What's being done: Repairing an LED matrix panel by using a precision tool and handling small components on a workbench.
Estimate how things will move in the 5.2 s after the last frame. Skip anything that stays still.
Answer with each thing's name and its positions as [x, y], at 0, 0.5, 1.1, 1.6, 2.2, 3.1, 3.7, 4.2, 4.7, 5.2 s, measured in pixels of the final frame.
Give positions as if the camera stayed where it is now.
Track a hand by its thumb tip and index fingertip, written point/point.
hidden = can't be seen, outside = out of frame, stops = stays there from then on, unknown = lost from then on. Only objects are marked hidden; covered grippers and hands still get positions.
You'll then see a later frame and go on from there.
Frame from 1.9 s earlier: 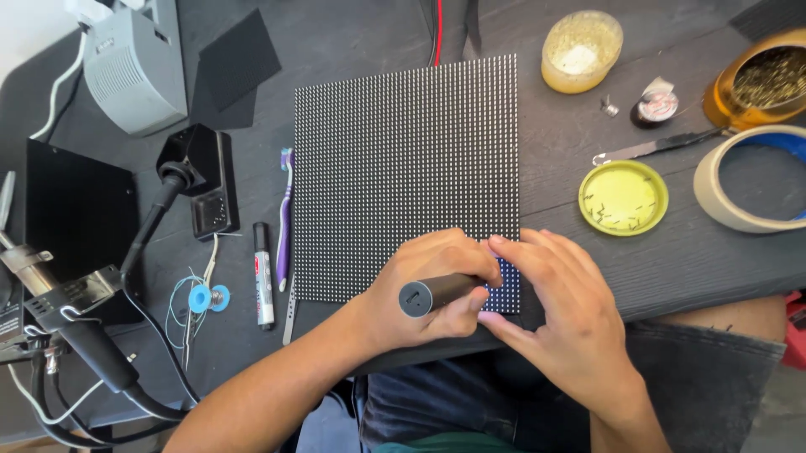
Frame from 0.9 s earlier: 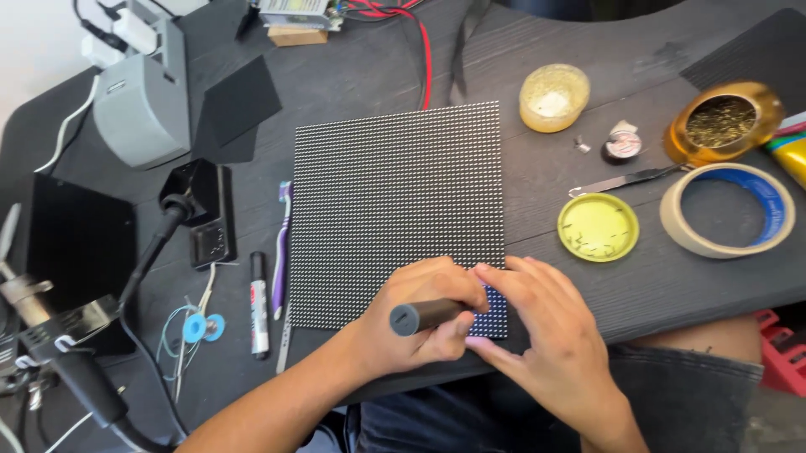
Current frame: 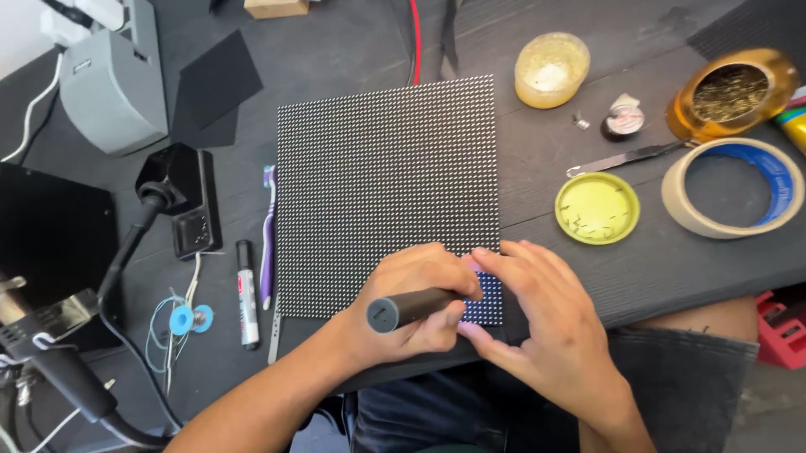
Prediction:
dark gray electric precision screwdriver: [413, 306] [412, 309] [394, 276] [373, 247] [390, 256] [409, 259] [406, 260] [411, 265] [415, 275] [408, 279]
left hand: [462, 307]/[472, 296] [460, 308]/[470, 297] [447, 290]/[459, 277] [429, 259]/[444, 241] [443, 266]/[461, 251] [449, 270]/[466, 261] [452, 271]/[465, 261] [453, 274]/[466, 263] [455, 281]/[467, 269] [448, 280]/[462, 265]
right hand: [460, 322]/[481, 258] [460, 322]/[477, 258] [459, 321]/[477, 256] [456, 324]/[488, 245] [455, 328]/[495, 235] [450, 326]/[485, 240] stops

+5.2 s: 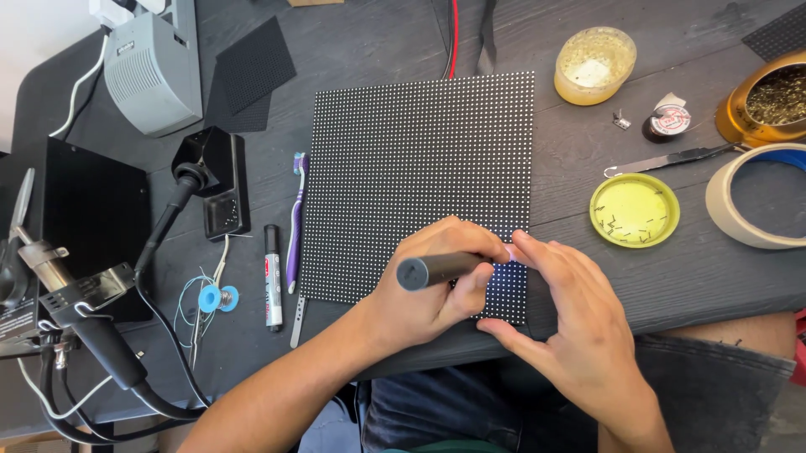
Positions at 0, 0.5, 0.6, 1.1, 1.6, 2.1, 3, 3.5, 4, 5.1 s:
dark gray electric precision screwdriver: [445, 268] [445, 277] [442, 274] [422, 244] [391, 197] [399, 207] [441, 231] [455, 216] [451, 208] [446, 209]
left hand: [487, 272]/[499, 258] [488, 277]/[498, 257] [486, 276]/[496, 256] [471, 257]/[490, 243] [435, 212]/[451, 204] [446, 221]/[473, 217] [485, 245]/[498, 223] [494, 239]/[510, 205] [494, 232]/[513, 203] [495, 231]/[521, 196]
right hand: [483, 323]/[520, 238] [481, 322]/[518, 238] [482, 324]/[519, 240] [480, 325]/[519, 236] [478, 342]/[523, 241] [501, 308]/[525, 240] [501, 312]/[534, 232] stops

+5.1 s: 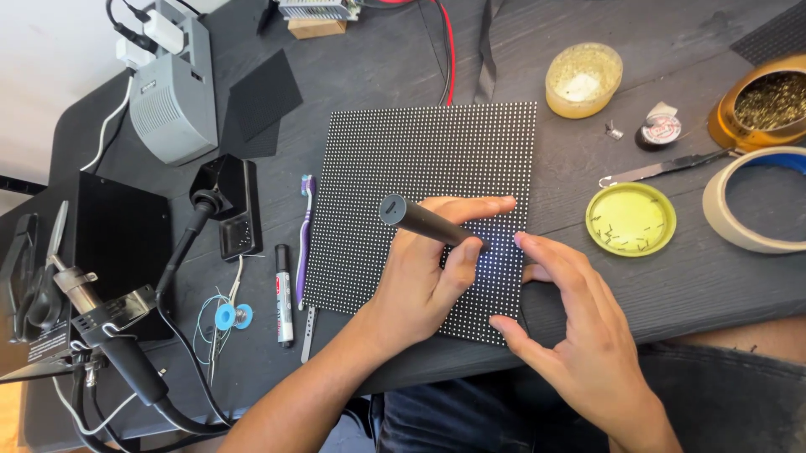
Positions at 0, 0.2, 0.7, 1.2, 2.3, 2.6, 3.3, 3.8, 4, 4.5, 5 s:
dark gray electric precision screwdriver: [431, 225] [430, 226] [430, 232] [425, 235] [404, 202] [404, 205] [446, 188] [457, 171] [457, 174] [453, 173] [449, 172]
left hand: [475, 244]/[503, 210] [476, 243]/[507, 211] [475, 245]/[501, 217] [472, 247]/[488, 223] [445, 214]/[462, 197] [445, 213]/[462, 196] [482, 212]/[492, 204] [492, 205]/[500, 201] [495, 207]/[499, 202] [488, 207]/[498, 200] [489, 204]/[499, 198]
right hand: [494, 319]/[524, 241] [497, 319]/[525, 239] [494, 318]/[520, 242] [494, 318]/[519, 244] [495, 322]/[521, 246] [495, 319]/[503, 295] [499, 323]/[506, 312] stops

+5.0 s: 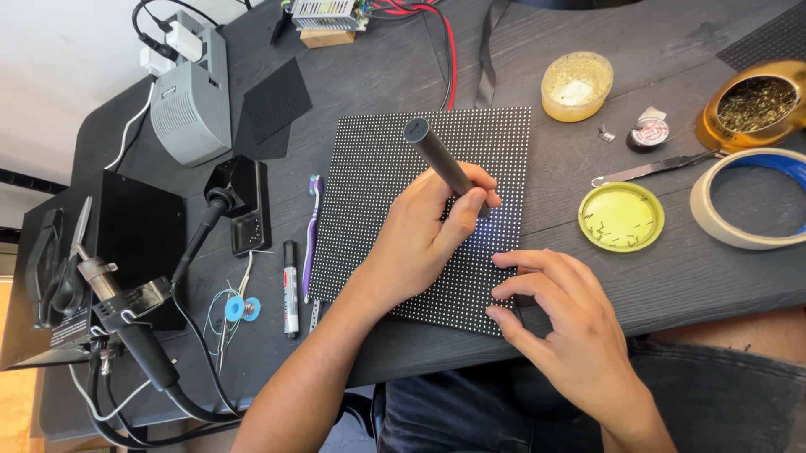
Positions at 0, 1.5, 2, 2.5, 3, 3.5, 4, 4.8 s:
dark gray electric precision screwdriver: [445, 165] [443, 172] [438, 172] [454, 177] [454, 178] [455, 179] [509, 174] [507, 154]
left hand: [479, 193]/[490, 190] [480, 197]/[491, 193] [480, 193]/[496, 182] [492, 197]/[506, 185] [493, 197]/[508, 186] [494, 197]/[509, 187] [532, 205]/[534, 199] [526, 194]/[533, 189]

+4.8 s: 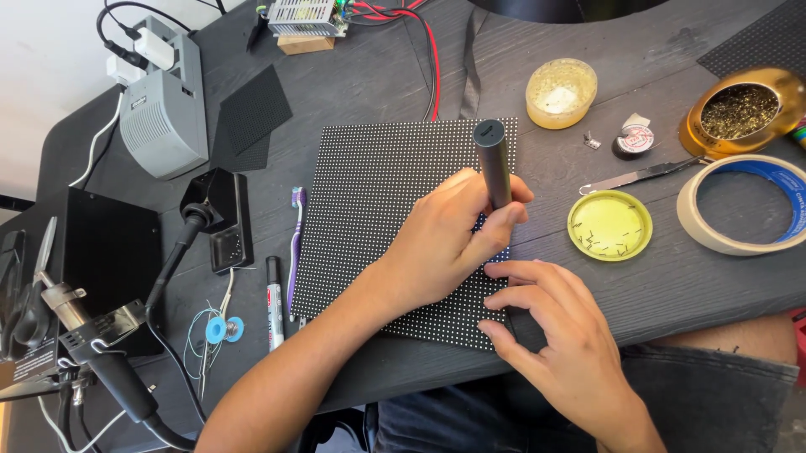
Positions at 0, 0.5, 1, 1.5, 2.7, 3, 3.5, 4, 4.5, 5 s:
dark gray electric precision screwdriver: [495, 169] [492, 166] [490, 161] [483, 163] [465, 152] [443, 155] [437, 189] [444, 193] [488, 245] [476, 222]
left hand: [516, 211]/[522, 203] [511, 207]/[517, 202] [509, 208]/[517, 202] [507, 205]/[514, 199] [497, 195]/[509, 187] [484, 190]/[496, 185] [480, 217]/[489, 213] [484, 224]/[491, 218] [511, 259]/[512, 250] [507, 245]/[509, 245]
right hand: [484, 321]/[490, 303] [483, 324]/[512, 270] [478, 332]/[541, 230] [478, 327]/[541, 225] [480, 326]/[530, 229] stops

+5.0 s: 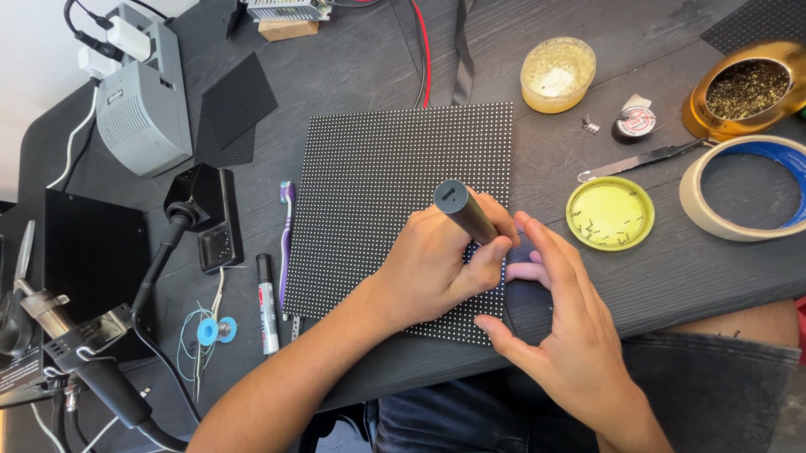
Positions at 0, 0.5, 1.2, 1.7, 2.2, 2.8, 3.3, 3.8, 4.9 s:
dark gray electric precision screwdriver: [470, 216] [466, 214] [464, 218] [458, 216] [458, 219] [452, 213] [431, 194] [441, 234] [472, 266]
left hand: [503, 241]/[505, 240] [501, 242]/[506, 237] [502, 242]/[506, 240] [502, 242]/[507, 238] [502, 241]/[506, 240] [498, 239]/[503, 235] [483, 229]/[491, 229] [489, 260]/[496, 254] [510, 277]/[501, 277]

